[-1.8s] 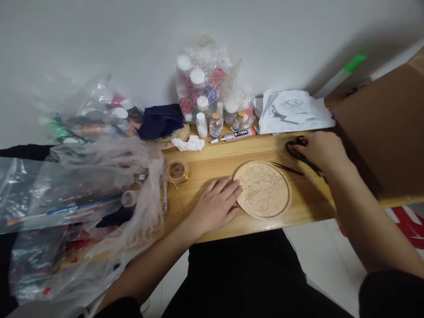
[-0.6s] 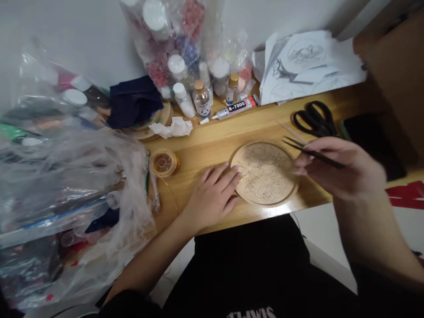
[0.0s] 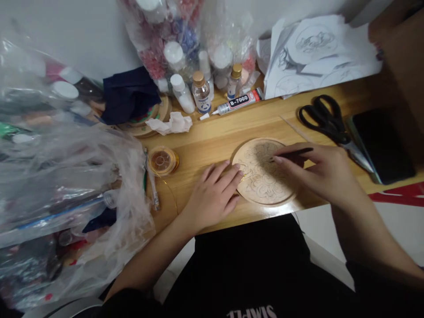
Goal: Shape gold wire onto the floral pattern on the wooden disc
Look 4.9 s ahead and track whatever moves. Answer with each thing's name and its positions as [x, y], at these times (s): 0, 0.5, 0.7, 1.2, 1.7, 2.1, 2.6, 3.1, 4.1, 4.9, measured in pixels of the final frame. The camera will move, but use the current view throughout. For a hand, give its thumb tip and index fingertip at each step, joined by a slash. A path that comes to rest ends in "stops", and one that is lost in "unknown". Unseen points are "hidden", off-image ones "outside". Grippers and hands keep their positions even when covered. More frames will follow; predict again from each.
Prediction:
black tweezers: [291, 154] [282, 169] [274, 172] [276, 174] [274, 175] [273, 177] [290, 177] [268, 185] [292, 176] [278, 165]
right hand: [276, 159]/[273, 156] [262, 170]/[256, 164] [254, 171]/[247, 165] [253, 172]/[247, 165] [254, 173]/[246, 166] [253, 174]/[244, 168] [268, 173]/[260, 163] [259, 180]/[247, 165] [274, 170]/[262, 153] [259, 166]/[252, 159]

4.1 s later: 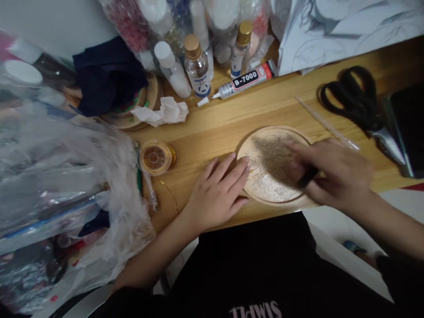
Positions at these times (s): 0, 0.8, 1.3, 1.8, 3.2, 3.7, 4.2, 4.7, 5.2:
black tweezers: [310, 173] [290, 158] [292, 158] [292, 159] [288, 163] [279, 179] [280, 179] [280, 173] [270, 174]
right hand: [288, 167]/[275, 148] [269, 162]/[261, 154] [267, 161]/[259, 154] [268, 162]/[259, 154] [268, 166]/[263, 159] [268, 176]/[259, 170] [266, 175]/[260, 169] [266, 173]/[260, 164] [257, 170]/[253, 169]

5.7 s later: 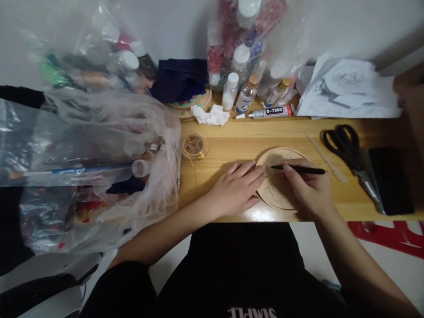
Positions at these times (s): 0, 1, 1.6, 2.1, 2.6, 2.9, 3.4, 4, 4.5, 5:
black tweezers: [298, 169] [277, 177] [290, 173] [302, 158] [295, 157] [298, 155] [302, 152] [306, 155] [304, 156] [294, 149]
strand of gold wire: [266, 170] hidden hidden [269, 168] [270, 167] [270, 167] [268, 167] [252, 137] [232, 137] [260, 154]
left hand: [259, 198]/[263, 176] [259, 197]/[263, 178] [258, 198]/[262, 180] [258, 197]/[264, 176] [259, 195]/[264, 176] [261, 187]/[265, 176] [253, 138]/[251, 123] unknown
right hand: [283, 167]/[279, 165] [268, 171]/[263, 170] [275, 168]/[272, 163] [286, 168]/[278, 163] [284, 163]/[274, 161] [283, 165]/[277, 163] [290, 163]/[284, 158] [290, 165]/[289, 162] [289, 161]/[283, 161] [284, 151]/[275, 147]

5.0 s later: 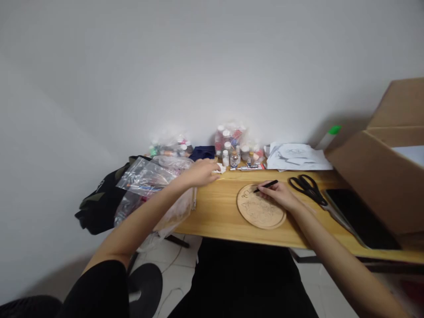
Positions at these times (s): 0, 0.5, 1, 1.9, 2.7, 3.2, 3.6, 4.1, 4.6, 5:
black tweezers: [266, 186] [271, 184] [278, 180] [274, 185] [265, 184] [265, 185] [265, 185] [262, 187] stops
strand of gold wire: [235, 182] [253, 184] [247, 188] stops
left hand: [218, 176]/[218, 174] [246, 177]/[250, 178] [243, 180]/[241, 175] [243, 182]/[247, 182] [243, 193]/[247, 190] [247, 201]/[248, 192] [246, 196]/[246, 189] stops
right hand: [258, 186]/[255, 186] [262, 182]/[257, 179] [268, 181]/[265, 182] [264, 185]/[265, 185] [258, 186]/[255, 185] [257, 187]/[256, 186] [257, 189]/[254, 184] [256, 192]/[252, 187] stops

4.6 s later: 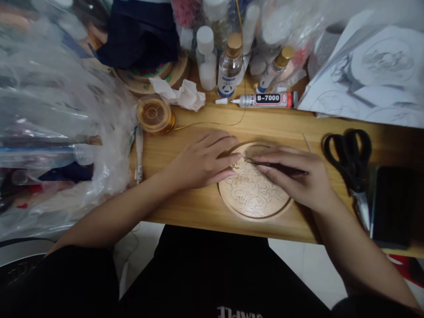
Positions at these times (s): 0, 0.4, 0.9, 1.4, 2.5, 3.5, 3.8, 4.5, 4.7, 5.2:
left hand: [234, 172]/[239, 158] [233, 170]/[238, 157] [233, 170]/[238, 158] [232, 169]/[239, 157] [232, 166]/[239, 157] [231, 163]/[237, 157] [232, 164]/[236, 158] [232, 168]/[240, 163] [232, 181]/[240, 174] [232, 181]/[240, 172]

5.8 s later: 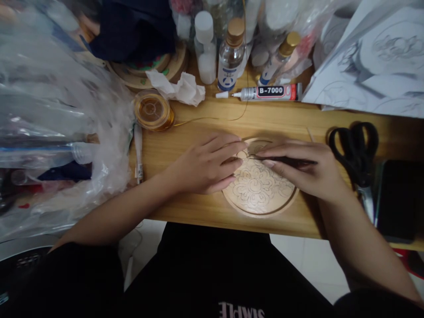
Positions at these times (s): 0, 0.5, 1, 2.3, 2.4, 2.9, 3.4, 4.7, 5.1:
left hand: [234, 176]/[238, 165] [235, 176]/[238, 168] [237, 177]/[241, 165] [239, 181]/[244, 160] [239, 182]/[244, 159] [240, 183]/[245, 159] [241, 181]/[245, 160] [241, 182]/[240, 165] [240, 181]/[240, 164]

